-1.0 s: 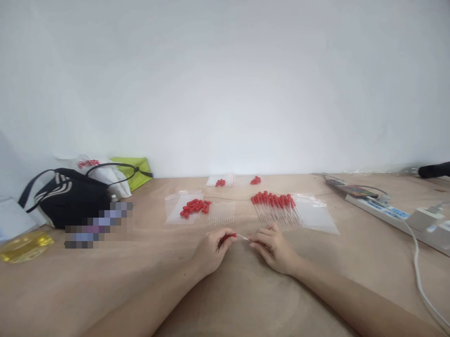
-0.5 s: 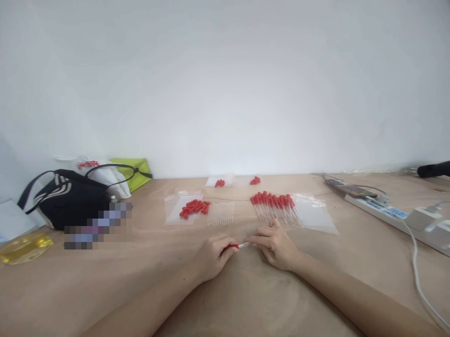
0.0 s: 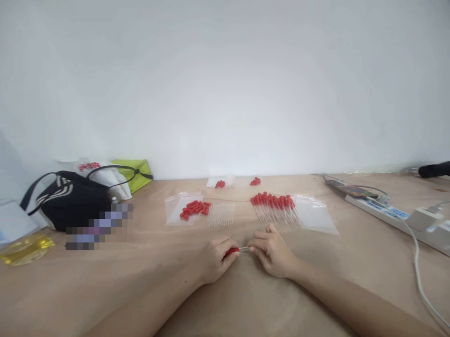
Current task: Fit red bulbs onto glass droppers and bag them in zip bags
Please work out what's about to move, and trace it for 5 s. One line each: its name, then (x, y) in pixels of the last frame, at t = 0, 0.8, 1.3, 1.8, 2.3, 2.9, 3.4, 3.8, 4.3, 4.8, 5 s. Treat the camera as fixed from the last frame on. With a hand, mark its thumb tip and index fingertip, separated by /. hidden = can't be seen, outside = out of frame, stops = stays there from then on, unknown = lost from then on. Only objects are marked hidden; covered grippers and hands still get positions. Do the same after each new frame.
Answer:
red rubber bulb: (232, 251) (247, 210) (262, 195) hidden hidden hidden hidden hidden hidden hidden hidden
glass dropper tube: (245, 249) (257, 221) hidden hidden hidden hidden hidden hidden hidden hidden hidden
red rubber bulb: hidden hidden hidden hidden (185, 214) (186, 213) (229, 240) (230, 237) (233, 236) (233, 246) (233, 247)
glass dropper tube: hidden hidden hidden hidden hidden (231, 215) (267, 225) (251, 231) (247, 237) (246, 246) (246, 245)
left hand: (237, 253)/(238, 256) (221, 236)/(224, 226) (220, 236)/(222, 229) (222, 236)/(224, 235) (191, 212)/(190, 210) (189, 211)/(189, 211) (224, 241)/(230, 238) (233, 239)/(236, 241) (236, 239)/(238, 240) (238, 247)/(240, 251) (238, 249)/(239, 253)
right hand: (253, 248)/(251, 255) (263, 226)/(260, 228) (267, 205)/(267, 204) (256, 209)/(257, 212) (234, 209)/(237, 214) (234, 209)/(237, 214) (269, 232)/(263, 226) (260, 238)/(254, 239) (256, 243)/(250, 245) (256, 245)/(247, 247) (257, 245)/(250, 249)

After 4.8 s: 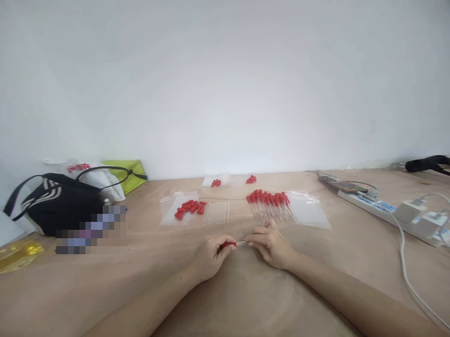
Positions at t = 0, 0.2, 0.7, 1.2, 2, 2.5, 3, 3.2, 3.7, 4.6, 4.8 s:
red rubber bulb: (229, 244) (229, 245) (230, 248) (237, 220) (248, 200) (244, 198) stops
glass dropper tube: (242, 243) (242, 243) (241, 246) (249, 229) (252, 211) hidden hidden hidden hidden hidden hidden
red rubber bulb: hidden hidden hidden hidden (178, 215) (178, 215) (177, 214) (179, 218) (179, 221) (226, 235) (227, 236)
glass dropper tube: hidden hidden hidden hidden hidden hidden hidden hidden (222, 215) (240, 233) (239, 235)
left hand: (233, 245)/(236, 249) (234, 247)/(235, 251) (235, 248)/(237, 251) (221, 237)/(224, 223) (187, 214)/(180, 213) (182, 217)/(181, 213) (180, 217)/(179, 214) (181, 220)/(180, 217) (185, 219)/(184, 221) (229, 238)/(234, 238) (230, 238)/(234, 238)
right hand: (252, 242)/(243, 244) (253, 242)/(246, 246) (247, 245)/(243, 251) (255, 237)/(251, 239) (255, 211)/(253, 208) (246, 210)/(245, 209) (246, 209)/(245, 209) (236, 209)/(237, 209) (228, 213)/(227, 211) (251, 236)/(244, 237) (251, 238)/(244, 239)

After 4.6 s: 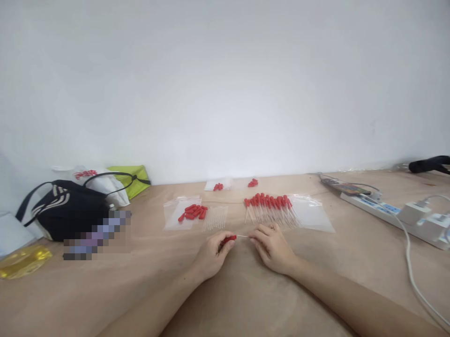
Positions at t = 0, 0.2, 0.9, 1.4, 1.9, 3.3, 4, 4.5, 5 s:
red rubber bulb: (230, 239) (230, 239) (231, 248) (231, 252) (245, 208) hidden hidden hidden hidden
glass dropper tube: (243, 237) (243, 238) (243, 246) (242, 250) (252, 219) hidden hidden hidden hidden
pile of red rubber bulbs: (193, 213) (193, 213) (193, 213) (193, 213) (193, 213) (202, 211) (209, 215) stops
red rubber bulb: hidden hidden hidden hidden hidden hidden hidden (210, 205) (217, 219)
glass dropper tube: hidden hidden hidden hidden hidden hidden hidden (244, 210) (259, 223)
left hand: (233, 242)/(237, 241) (234, 242)/(238, 242) (236, 249)/(239, 253) (237, 253)/(239, 256) (214, 227)/(214, 215) (203, 206)/(203, 203) (207, 208)/(208, 206) (213, 199)/(213, 197) (220, 222)/(222, 216)
right hand: (255, 240)/(248, 240) (255, 241)/(247, 242) (254, 245)/(245, 249) (248, 248)/(244, 254) (255, 225)/(253, 229) (230, 215)/(233, 217) (239, 218)/(240, 218) (248, 212)/(244, 212) (263, 228)/(261, 232)

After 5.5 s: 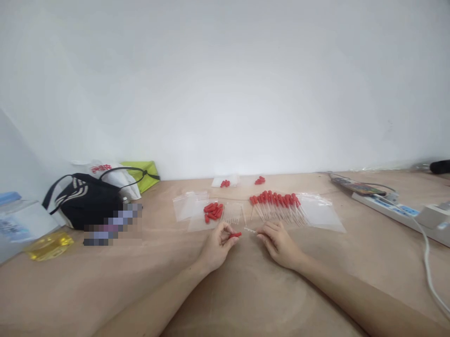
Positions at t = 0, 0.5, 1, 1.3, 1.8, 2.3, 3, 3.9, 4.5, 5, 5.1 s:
red rubber bulb: (234, 235) (234, 232) (237, 246) (237, 248) (237, 248) (262, 193) hidden hidden hidden hidden hidden
glass dropper tube: (251, 231) (247, 234) (249, 244) (250, 246) (250, 247) (267, 203) hidden hidden hidden hidden hidden
red rubber bulb: hidden hidden hidden hidden hidden hidden hidden (208, 199) (241, 233) stops
glass dropper tube: hidden hidden hidden hidden hidden hidden (243, 213) (281, 219) (256, 231) (254, 235) (253, 235)
left hand: (238, 238)/(232, 236) (239, 239)/(239, 233) (241, 247)/(245, 251) (243, 250)/(245, 253) (244, 251)/(246, 251) (221, 230)/(219, 224) (216, 228)/(215, 226) (207, 204)/(211, 200) (243, 239)/(238, 234) (245, 238)/(243, 232) (245, 237)/(245, 234)
right hand: (261, 236)/(256, 239) (255, 239)/(252, 244) (257, 244)/(257, 252) (258, 246)/(259, 255) (256, 248)/(255, 255) (266, 203)/(264, 204) (247, 209)/(250, 213) (280, 223)/(280, 226) (265, 237)/(261, 241) (261, 242)/(261, 247) (260, 242)/(261, 249)

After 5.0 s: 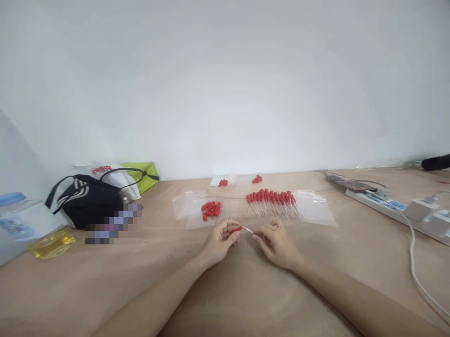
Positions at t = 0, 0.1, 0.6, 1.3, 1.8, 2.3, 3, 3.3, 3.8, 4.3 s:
red rubber bulb: (236, 229) (235, 229) (233, 232) (236, 244) (247, 203) (256, 194) hidden hidden hidden hidden
glass dropper tube: (250, 231) (248, 230) (244, 234) (248, 244) (255, 212) hidden hidden hidden hidden hidden
red rubber bulb: hidden hidden hidden hidden hidden hidden hidden (205, 207) (200, 209) (237, 238)
glass dropper tube: hidden hidden hidden hidden hidden hidden hidden (235, 212) (254, 210) (250, 233)
left hand: (240, 234)/(239, 229) (241, 233)/(241, 231) (238, 232)/(239, 234) (243, 247)/(245, 249) (226, 233)/(226, 220) (212, 217)/(210, 216) (207, 203)/(206, 203) (207, 212)/(202, 211) (202, 215)/(202, 208) (243, 241)/(245, 241)
right hand: (256, 237)/(256, 242) (255, 238)/(256, 244) (251, 239)/(251, 246) (254, 242)/(251, 250) (260, 216)/(258, 220) (257, 199)/(259, 202) (241, 208)/(244, 211) (237, 208)/(240, 210) (255, 212)/(257, 216) (260, 235)/(258, 237)

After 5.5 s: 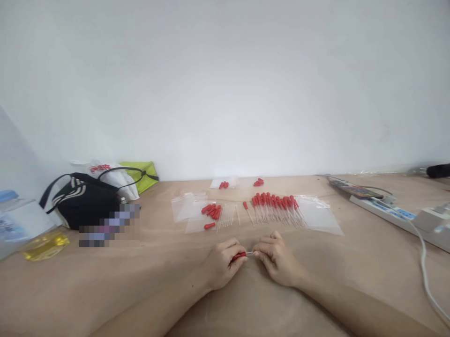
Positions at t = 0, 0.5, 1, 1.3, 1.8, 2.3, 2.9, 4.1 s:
red rubber bulb: (239, 256) (237, 247) (252, 200) (253, 200) hidden hidden hidden hidden
glass dropper tube: (250, 253) (246, 249) (257, 209) hidden hidden hidden hidden hidden
red rubber bulb: (209, 226) (209, 226) (209, 225) (210, 225) (213, 223) (236, 245) (236, 243) (237, 260)
glass dropper tube: hidden hidden hidden hidden (235, 219) (266, 230) (249, 245) (250, 259)
left hand: (246, 258)/(249, 260) (240, 250)/(246, 249) (208, 226)/(209, 225) (208, 229)/(212, 225) (214, 226)/(217, 223) (239, 247)/(239, 247) (242, 248)/(240, 247) (245, 263)/(247, 265)
right hand: (257, 251)/(255, 261) (255, 251)/(249, 255) (256, 208)/(257, 208) (251, 207)/(253, 208) (241, 213)/(241, 216) (274, 239)/(268, 235) (261, 250)/(254, 251) (257, 256)/(257, 267)

